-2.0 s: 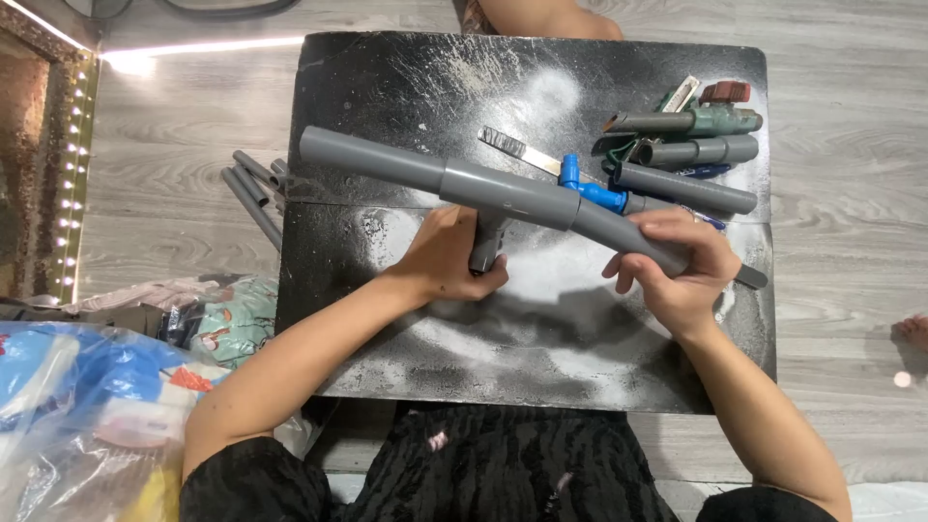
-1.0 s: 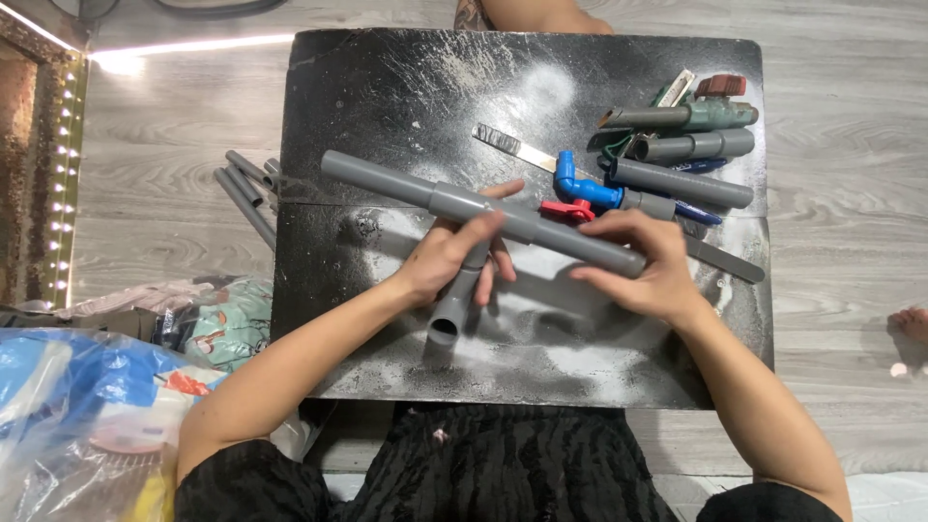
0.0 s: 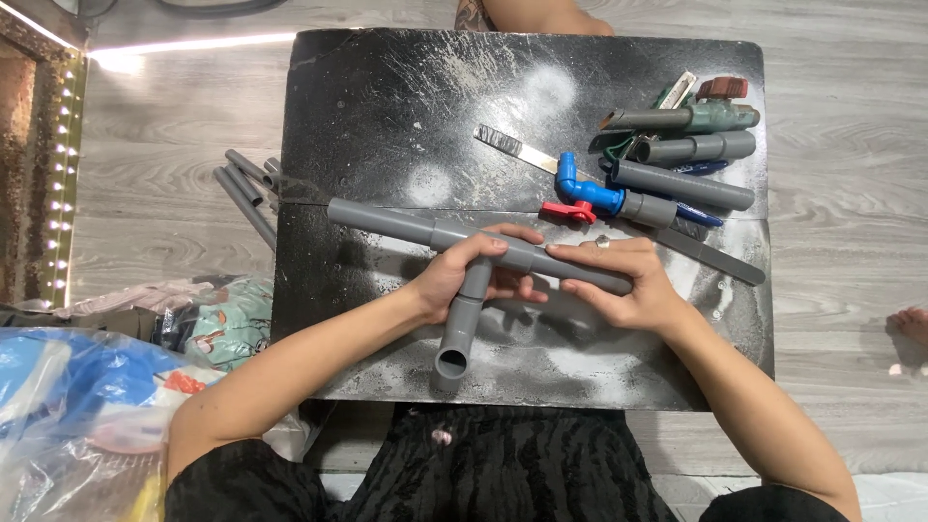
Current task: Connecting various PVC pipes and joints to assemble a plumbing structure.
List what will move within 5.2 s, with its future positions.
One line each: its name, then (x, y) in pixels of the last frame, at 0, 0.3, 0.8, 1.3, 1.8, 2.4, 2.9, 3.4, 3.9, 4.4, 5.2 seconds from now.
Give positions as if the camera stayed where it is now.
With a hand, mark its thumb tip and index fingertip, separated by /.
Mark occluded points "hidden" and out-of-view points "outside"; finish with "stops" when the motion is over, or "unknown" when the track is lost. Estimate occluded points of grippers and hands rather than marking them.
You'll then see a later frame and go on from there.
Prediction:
gray PVC T-shaped pipe assembly: (478, 252) (482, 254) (481, 251) (400, 190) (368, 196) (417, 196) (413, 195) (429, 177) stops
left hand: (503, 241)/(545, 236) (502, 246)/(543, 240) (499, 241)/(537, 236) (387, 175)/(439, 134) (400, 204)/(392, 134) (460, 200)/(458, 204) (471, 211)/(468, 213) (480, 206)/(474, 201) (475, 205)/(467, 203) (478, 211)/(463, 203) (480, 211)/(468, 199)
right hand: (567, 282)/(552, 252) (565, 286)/(550, 256) (561, 280)/(549, 253) (585, 241)/(614, 177) (585, 222)/(585, 209) (582, 228)/(584, 210) (583, 228)/(585, 210) (583, 226)/(584, 210) (583, 228)/(584, 209) (583, 228)/(585, 209) (565, 239)/(579, 224)

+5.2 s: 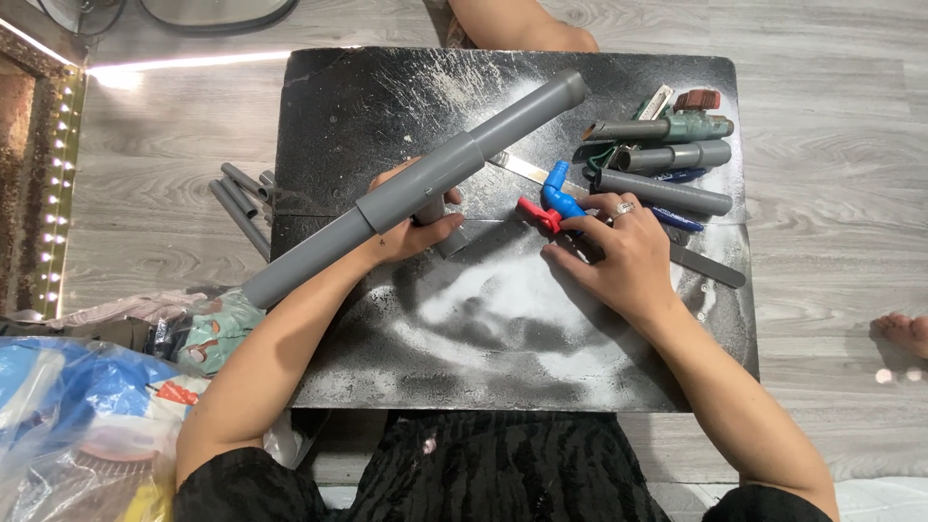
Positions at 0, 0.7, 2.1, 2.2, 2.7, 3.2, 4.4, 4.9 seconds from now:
gray PVC T-shaped pipe assembly: (422, 184) (426, 186) (427, 182) (428, 180) (425, 179) (420, 181) (413, 157) (367, 135)
blue faucet with red handle and gray adapter: (573, 210) (570, 212) (568, 228) (569, 228) (574, 222) (575, 219) (574, 214) (563, 247)
left hand: (470, 215)/(458, 203) (472, 216)/(460, 203) (466, 213)/(464, 201) (467, 216)/(465, 202) (454, 212)/(463, 201) (444, 225)/(455, 220) (460, 206)/(454, 206) (439, 176)/(474, 191)
right hand: (552, 242)/(566, 227) (557, 233)/(558, 220) (541, 251)/(545, 241) (540, 250)/(544, 240) (547, 246)/(551, 234) (548, 246)/(552, 232) (551, 235)/(555, 220) (542, 269)/(539, 258)

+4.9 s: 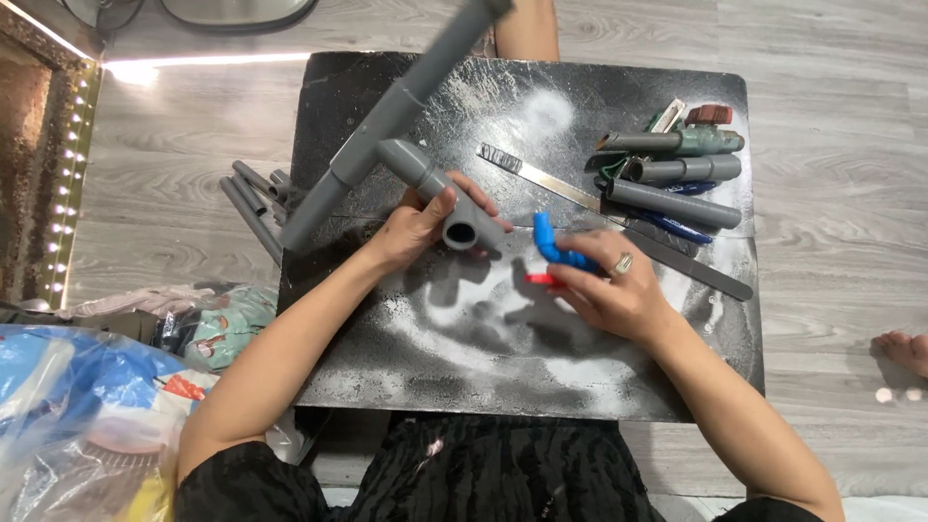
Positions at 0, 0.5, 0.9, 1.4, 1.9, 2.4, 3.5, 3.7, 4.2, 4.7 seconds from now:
gray PVC T-shaped pipe assembly: (386, 142) (395, 131) (458, 145) (460, 145) (462, 150) (460, 152) (430, 148) (422, 152) (424, 156) (417, 152)
blue faucet with red handle and gray adapter: (571, 258) (543, 284) (547, 273) (545, 275) (544, 272) (542, 273) (540, 268) stops
left hand: (454, 185)/(486, 200) (448, 177)/(487, 197) (476, 208)/(484, 180) (472, 204)/(483, 177) (426, 173)/(484, 180) (418, 166)/(488, 176) (398, 158)/(459, 211) (392, 160)/(454, 209) (405, 165)/(450, 203) (396, 165)/(441, 195)
right hand: (550, 280)/(547, 269) (541, 301)/(536, 298) (546, 292)/(535, 285) (546, 293)/(532, 286) (544, 290)/(531, 283) (538, 293)/(530, 286) (536, 286)/(532, 281) stops

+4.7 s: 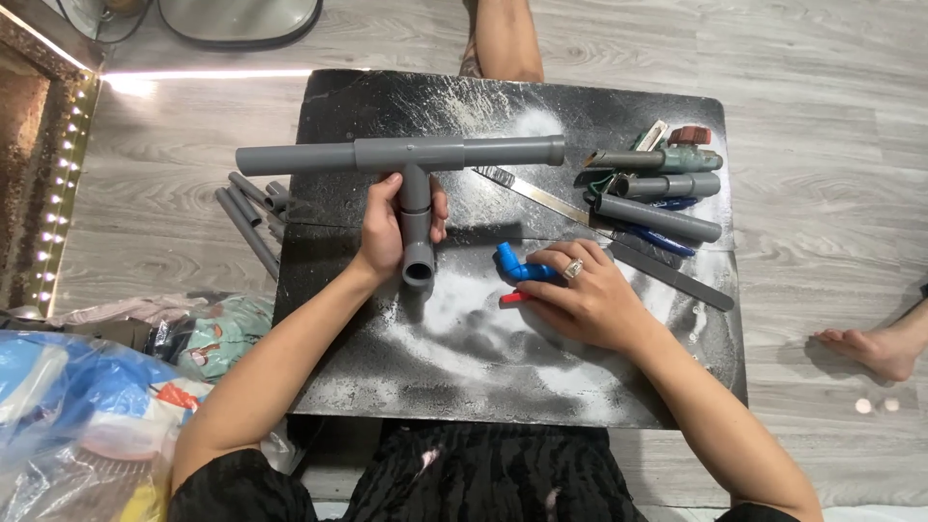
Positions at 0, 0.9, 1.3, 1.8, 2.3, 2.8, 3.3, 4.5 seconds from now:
gray PVC T-shaped pipe assembly: (413, 161) (400, 153) (371, 133) (380, 140) (374, 137) (376, 140) (379, 120) (363, 114)
blue faucet with red handle and gray adapter: (539, 273) (550, 259) stops
straight gray PVC pipe: (657, 219) (657, 219) (661, 220) (659, 219) (650, 220) (637, 219) (630, 218) (543, 262)
left hand: (393, 173)/(437, 203) (379, 166)/(430, 195) (381, 156)/(344, 99) (400, 184)/(397, 129) (404, 188)/(339, 108) (406, 186)/(319, 109) (400, 155)/(385, 118) (451, 202)/(417, 126)
right hand: (524, 294)/(523, 286) (541, 281)/(534, 260) (619, 235)/(619, 199) (643, 235)/(629, 200) (638, 228)/(638, 195) (627, 229)/(641, 195) (621, 232)/(638, 191) (566, 273)/(560, 248)

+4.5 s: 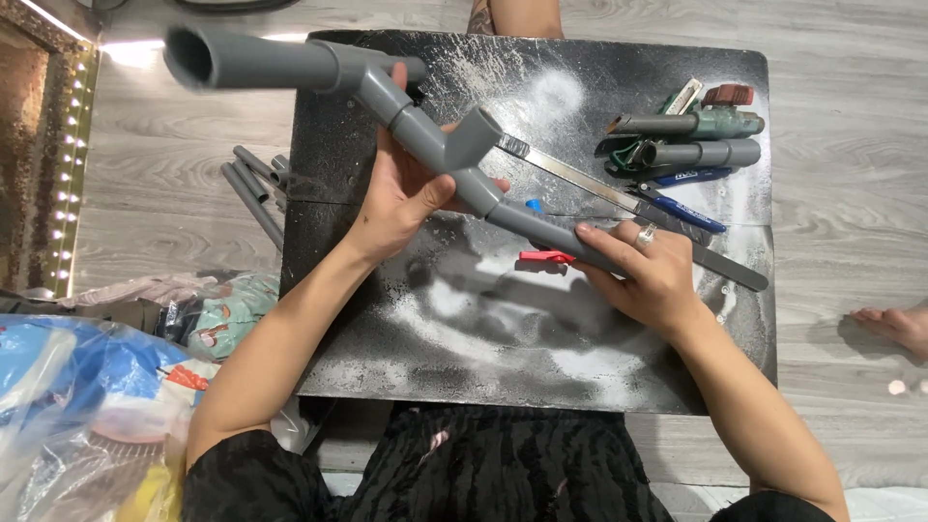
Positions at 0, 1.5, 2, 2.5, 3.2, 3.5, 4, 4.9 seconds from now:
gray PVC T-shaped pipe assembly: (362, 80) (360, 101) (290, 50) (354, 65) (469, 123) (480, 127) stops
blue faucet with red handle and gray adapter: (555, 249) (555, 249) (571, 236) (581, 218) (588, 219) (598, 192) (623, 183) (648, 175)
straight gray PVC pipe: (558, 241) (545, 241) (447, 254) (435, 292) (493, 323) (497, 316) (494, 317) (484, 322)
left hand: (459, 176)/(422, 93) (474, 185)/(454, 133) (356, 132)/(378, 88) (402, 175)/(411, 89) (488, 219)/(477, 157) (479, 206)/(486, 168) (481, 203)/(498, 182) (480, 228)/(490, 194)
right hand: (581, 252)/(576, 225) (559, 265)/(563, 227) (593, 252)/(583, 211) (593, 229)/(583, 197) (590, 227)/(601, 199) (583, 229)/(603, 190) (585, 233)/(602, 187) (620, 208)/(628, 172)

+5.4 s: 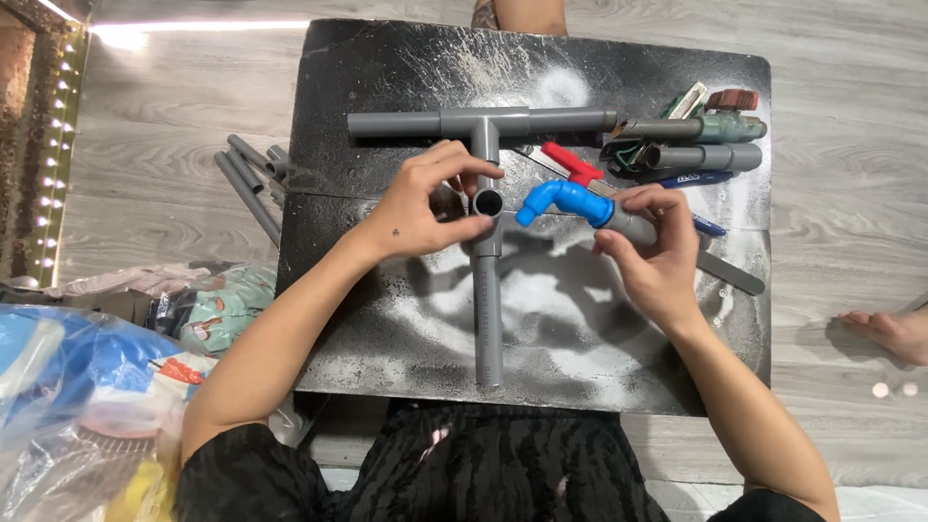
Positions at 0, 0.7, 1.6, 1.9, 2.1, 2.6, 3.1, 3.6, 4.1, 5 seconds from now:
blue faucet with red handle and gray adapter: (587, 206) (444, 133) (262, 138) (264, 128) (267, 133) (271, 159) (278, 162) stops
straight gray PVC pipe: (487, 320) (487, 320) (487, 320) (487, 320) (487, 320) (518, 318) (519, 322) stops
left hand: (493, 222)/(501, 178) (468, 156)/(481, 104) (362, 125)/(339, 86) (368, 130)/(356, 97) (373, 131)/(357, 99) (397, 147)/(357, 123) (411, 156)/(368, 127) (406, 144)/(371, 128) (415, 160)/(375, 122) (411, 147)/(376, 131)
right hand: (596, 229)/(623, 202) (483, 154)/(503, 93) (514, 134)/(493, 95) (511, 134)/(490, 99) (510, 133)/(487, 97) (512, 130)/(487, 95) (515, 135)/(483, 102) (514, 134)/(483, 100) (512, 138)/(482, 101) (506, 141)/(477, 108)

